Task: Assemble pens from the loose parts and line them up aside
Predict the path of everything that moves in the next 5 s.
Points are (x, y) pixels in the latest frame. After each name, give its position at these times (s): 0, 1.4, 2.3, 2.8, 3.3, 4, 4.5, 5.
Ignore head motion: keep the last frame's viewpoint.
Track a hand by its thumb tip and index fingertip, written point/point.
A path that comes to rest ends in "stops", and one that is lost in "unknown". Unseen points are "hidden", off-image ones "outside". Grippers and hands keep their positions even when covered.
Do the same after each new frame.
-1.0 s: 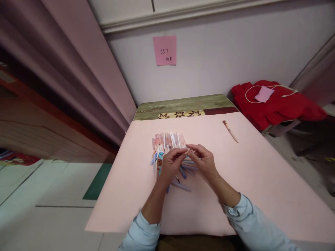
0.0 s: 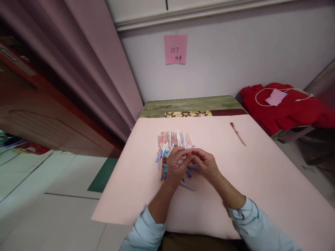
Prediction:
peach pen top with brown figure: (187, 155) (168, 147) (177, 152) (179, 152) (180, 154) (181, 155) (169, 150) (165, 149)
left hand: (192, 158)/(193, 153) (170, 148)/(169, 144) (180, 153)/(178, 151) (182, 154)/(180, 151) (181, 155)/(181, 154) (182, 157)/(182, 154) (167, 150)/(167, 149) (164, 149)/(164, 148)
right hand: (192, 156)/(187, 153) (179, 167)/(178, 166) (197, 151)/(196, 149) (190, 156)/(192, 155) (187, 161)/(191, 160) (187, 163)/(192, 159) (188, 159)/(190, 161) (183, 168)/(180, 164)

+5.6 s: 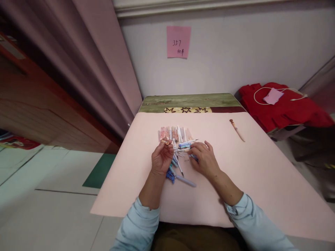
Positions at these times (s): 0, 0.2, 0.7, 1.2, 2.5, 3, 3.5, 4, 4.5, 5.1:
peach pen top with brown figure: (166, 142) (167, 143) (170, 143) (176, 143) (166, 141) (169, 141) (172, 142) (176, 144) stops
left hand: (166, 142)/(166, 140) (167, 142)/(167, 140) (170, 143)/(170, 142) (176, 143)/(177, 143) (166, 141)/(166, 141) (167, 141)/(167, 141) (171, 143)/(172, 142) (178, 145)/(178, 145) stops
right hand: (193, 157)/(189, 154) (189, 159)/(186, 157) (187, 157)/(183, 157) (188, 149)/(188, 146) (188, 144)/(188, 147) (186, 155)/(185, 158) (187, 151)/(187, 153) (189, 148)/(185, 146) stops

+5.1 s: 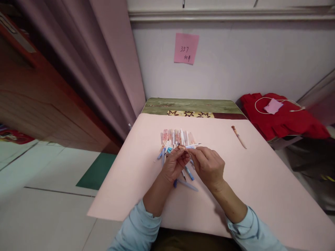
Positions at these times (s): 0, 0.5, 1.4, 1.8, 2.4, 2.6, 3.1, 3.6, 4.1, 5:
peach pen top with brown figure: (182, 147) (182, 148) (175, 144) (175, 145) (177, 145) (177, 145) (177, 131) (176, 133) stops
thin white ink refill: (192, 148) (195, 148) (204, 165) (206, 162) (206, 162) (206, 162) hidden hidden hidden hidden
left hand: (184, 149)/(183, 149) (181, 149)/(182, 150) (172, 145)/(173, 144) (174, 146)/(175, 144) (175, 144)/(176, 143) (176, 143)/(179, 143) (175, 130)/(178, 131) (175, 132)/(178, 133) stops
right hand: (192, 152)/(190, 149) (196, 150)/(193, 148) (214, 168)/(211, 167) (221, 164)/(219, 164) (221, 164)/(218, 164) (217, 153)/(215, 154) (206, 151)/(204, 152) (202, 156)/(202, 156) (204, 152)/(203, 153) (201, 143)/(200, 144)

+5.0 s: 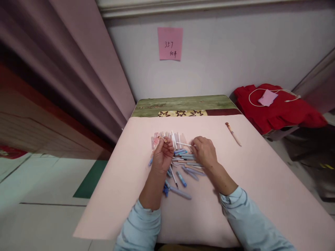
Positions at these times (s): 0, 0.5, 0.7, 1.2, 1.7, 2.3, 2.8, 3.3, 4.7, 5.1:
peach pen top with brown figure: (164, 139) (170, 140) (160, 138) (156, 139) (157, 139) (157, 139) (159, 140) (162, 139) (169, 139) (169, 141)
peach pen barrel: hidden hidden hidden hidden (189, 153) (189, 148) (188, 148) (187, 149) (185, 144) (186, 147)
white ink refill with dark tip: (185, 144) (180, 144) (174, 143) (170, 141) (172, 142) (172, 142) (174, 142) (175, 143) hidden hidden
left hand: (163, 139)/(166, 138) (170, 141)/(173, 140) (160, 139)/(163, 137) (155, 139)/(158, 137) (157, 139)/(159, 136) (157, 139)/(160, 137) (159, 139)/(161, 137) (163, 139)/(165, 138) (172, 141)/(173, 141) (170, 141)/(172, 142)
right hand: (193, 146)/(192, 147) (188, 148)/(188, 150) (186, 152)/(186, 154) (186, 160)/(186, 161) (185, 152)/(186, 153) (189, 148)/(189, 149) (189, 149)/(189, 150) (188, 150)/(188, 151) (187, 149)/(186, 148) (187, 149)/(185, 147)

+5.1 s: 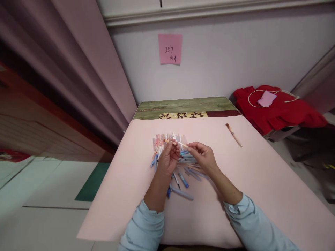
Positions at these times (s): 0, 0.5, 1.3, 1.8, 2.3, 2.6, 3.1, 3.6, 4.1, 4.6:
left hand: (172, 142)/(173, 142) (178, 143)/(179, 143) (180, 143)/(180, 143) (174, 142)/(175, 142) (174, 142)/(173, 141) (174, 142)/(175, 142) (174, 142)/(174, 142) (176, 142)/(176, 142) (177, 142)/(178, 143) (176, 141)/(179, 143)
right hand: (188, 149)/(187, 148) (189, 149)/(189, 147) (187, 150)/(188, 149) (191, 149)/(192, 149) (187, 151)/(191, 144) (189, 149)/(191, 151) (188, 150)/(190, 149) (188, 150)/(190, 145) (190, 149)/(192, 153) (187, 150)/(187, 162)

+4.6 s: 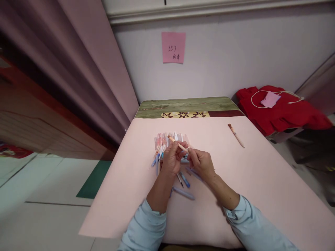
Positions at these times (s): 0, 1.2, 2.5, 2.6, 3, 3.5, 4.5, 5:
peach pen top with brown figure: (172, 139) (170, 141) (173, 141) (173, 139) (173, 139) (174, 140) (177, 140) (209, 134)
peach pen barrel: (184, 149) (186, 149) (186, 150) (186, 150) (186, 151) (184, 150) (186, 152) (211, 149)
left hand: (178, 141)/(181, 143) (175, 141)/(177, 141) (177, 141)/(181, 144) (173, 139)/(181, 143) (180, 143)/(182, 144) (179, 143)/(181, 144) (184, 145)/(186, 148) (170, 139)/(172, 140)
right hand: (189, 150)/(188, 162) (186, 153)/(189, 149) (184, 153)/(187, 153) (185, 152)/(188, 153) (186, 152)/(188, 155) (188, 151)/(186, 159) (185, 155)/(185, 155) (211, 148)/(208, 149)

